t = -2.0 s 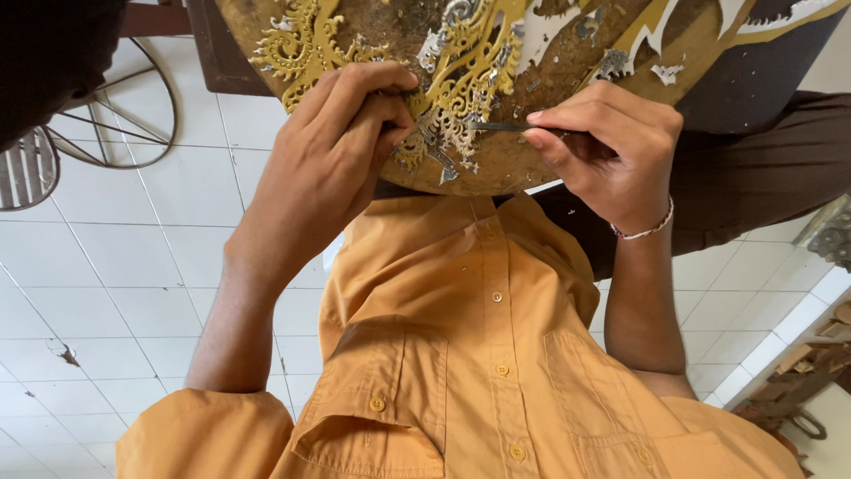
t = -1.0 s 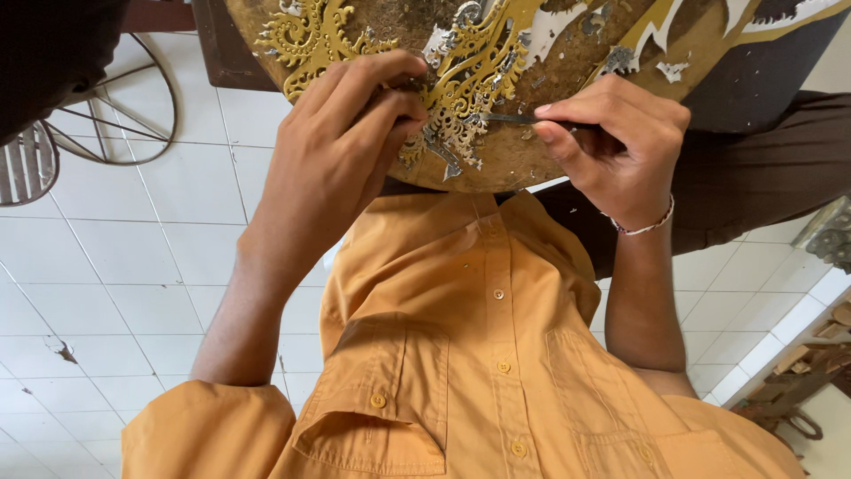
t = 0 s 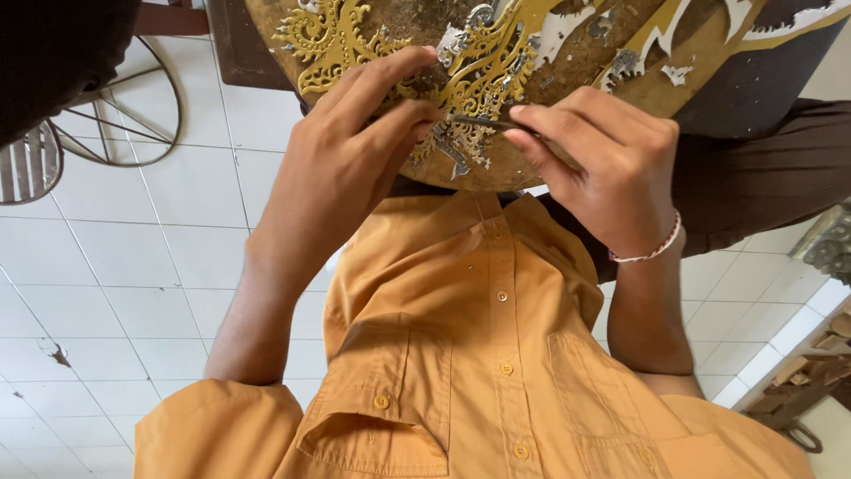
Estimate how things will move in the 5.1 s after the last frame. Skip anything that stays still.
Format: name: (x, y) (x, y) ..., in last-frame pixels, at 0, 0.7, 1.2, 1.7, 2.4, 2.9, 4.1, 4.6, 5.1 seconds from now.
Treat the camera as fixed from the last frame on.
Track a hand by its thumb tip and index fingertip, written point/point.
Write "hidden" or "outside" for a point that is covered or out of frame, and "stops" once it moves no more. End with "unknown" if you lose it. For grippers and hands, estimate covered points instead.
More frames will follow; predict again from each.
thin metal chisel: (497, 124) (494, 121) (444, 102) (438, 102) (444, 107) (458, 139) (426, 144) (584, 126) (537, 144)
yellow ornate filigree cutout: (372, 60) (363, 56) (359, 59) (352, 60) (349, 61) (349, 59) (351, 67) (350, 58) (369, 57)
left hand: (427, 119)/(431, 113) (426, 134)/(425, 68) (413, 130)/(419, 79) (399, 135)/(403, 110) (406, 116)/(403, 116) (407, 116)/(423, 73) (386, 140)/(428, 76) (424, 117)/(431, 79) (460, 104)/(446, 70)
right hand: (507, 126)/(518, 116) (447, 127)/(455, 114) (434, 126)/(443, 111) (440, 127)/(444, 112) (439, 129)/(448, 118) (445, 148)/(457, 136) (456, 130)/(445, 124) (559, 140)/(577, 138) (548, 149)/(535, 125)

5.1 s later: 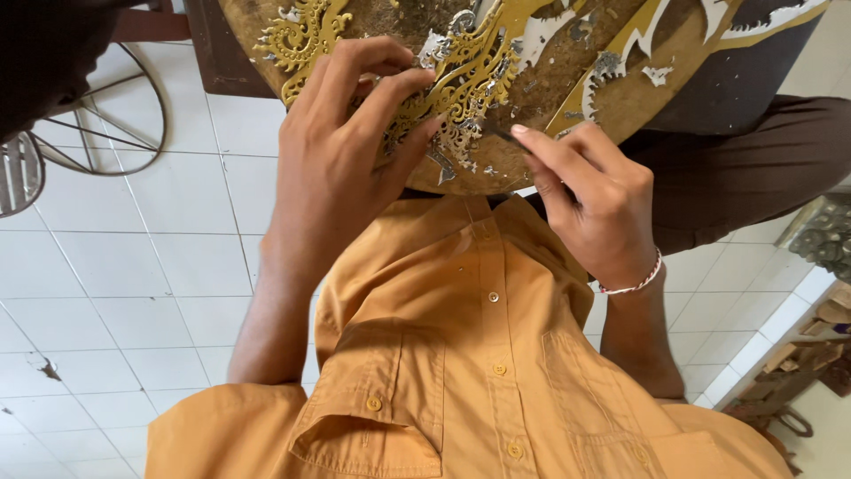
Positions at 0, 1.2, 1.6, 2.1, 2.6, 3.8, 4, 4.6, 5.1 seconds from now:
thin metal chisel: (521, 145) (511, 149) (511, 151) (506, 146) (530, 153) (530, 142) (521, 136) (532, 119) (541, 121)
yellow ornate filigree cutout: (348, 64) (370, 65) (374, 72) (373, 73) (368, 77) (364, 42) (363, 51) (368, 54) (371, 43)
left hand: (442, 108)/(427, 75) (460, 114)/(454, 90) (453, 136)/(469, 121) (441, 133)/(459, 129) (459, 132)/(464, 121) (442, 100)/(432, 82) (478, 118)/(470, 100) (485, 97)/(482, 93) (486, 99)/(480, 92)
right hand: (532, 150)/(519, 127) (529, 154)/(522, 145) (533, 156)/(519, 147) (530, 153)/(516, 144) (531, 154)/(527, 142) (542, 151)/(536, 131) (531, 153)/(526, 129) (539, 134)/(535, 112) (545, 132)/(541, 109)

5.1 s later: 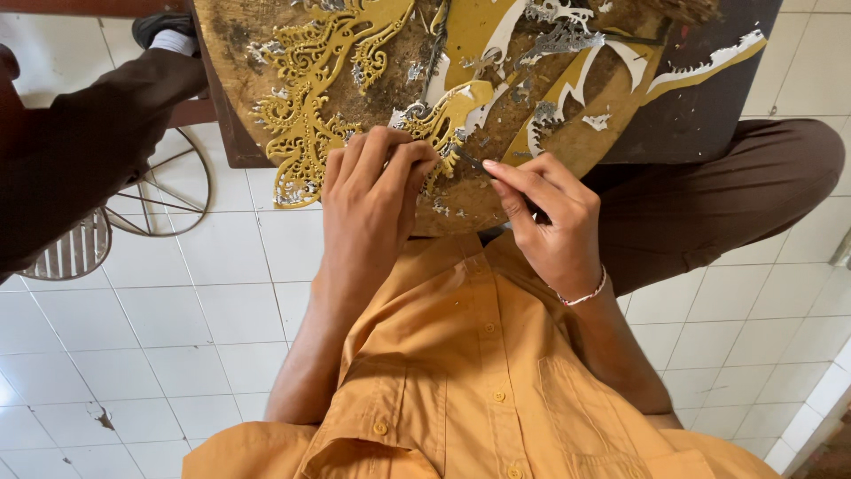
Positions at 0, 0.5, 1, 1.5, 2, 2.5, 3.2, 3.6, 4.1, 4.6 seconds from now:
thin metal chisel: (489, 170) (486, 169) (492, 169) (498, 166) (531, 155) (482, 160) (463, 175) (463, 172) (464, 176) (474, 175)
yellow ornate filigree cutout: (335, 128) (331, 134) (331, 129) (332, 130) (321, 127) (318, 131) (316, 137) (313, 139) (320, 140) (325, 135)
left hand: (431, 159)/(430, 153) (417, 177)/(419, 173) (434, 162)/(430, 138) (440, 169)/(430, 133) (438, 212)/(406, 144) (418, 186)/(405, 157) (416, 188)/(408, 153) (414, 189)/(413, 163) (427, 214)/(428, 188) (414, 188)/(417, 185)
right hand: (495, 178)/(486, 161) (493, 178)/(481, 161) (504, 181)/(493, 166) (513, 175)/(501, 159) (542, 167)/(525, 151) (487, 154)/(499, 155) (467, 164)/(481, 164) (466, 159)/(476, 163) (464, 173)/(470, 166) (472, 174)/(476, 164)

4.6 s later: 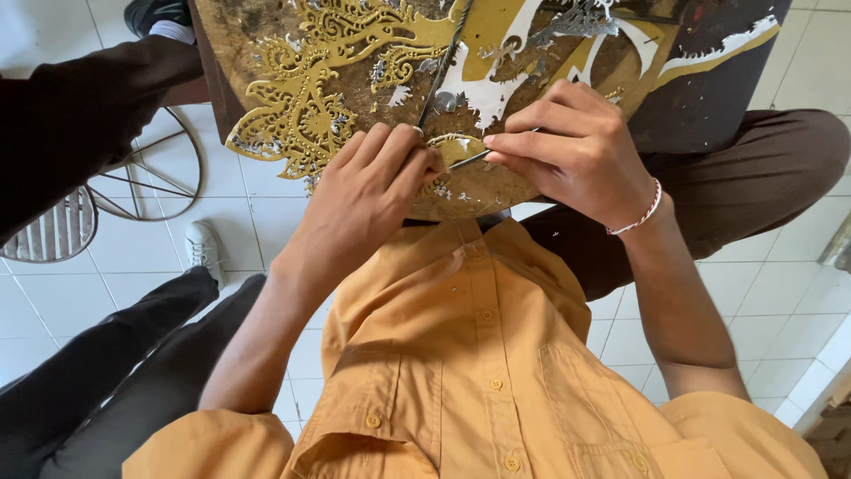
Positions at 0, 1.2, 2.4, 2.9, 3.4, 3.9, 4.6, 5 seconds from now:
thin metal chisel: (487, 154) (479, 161) (481, 161) (480, 162) (487, 160) (489, 157) (491, 152) (458, 151)
left hand: (424, 166)/(427, 163) (426, 173)/(424, 165) (427, 172)/(423, 167) (428, 173)/(424, 168) (430, 175)/(431, 168) (426, 162)/(428, 165) (478, 287)/(453, 278) (408, 170)/(374, 128)
right hand: (485, 154)/(489, 142) (479, 159)/(484, 150) (479, 166)/(485, 154) (478, 168)/(485, 156) (490, 163)/(493, 150) (490, 156)/(497, 154) (495, 152)/(500, 145) (495, 156)/(466, 142)

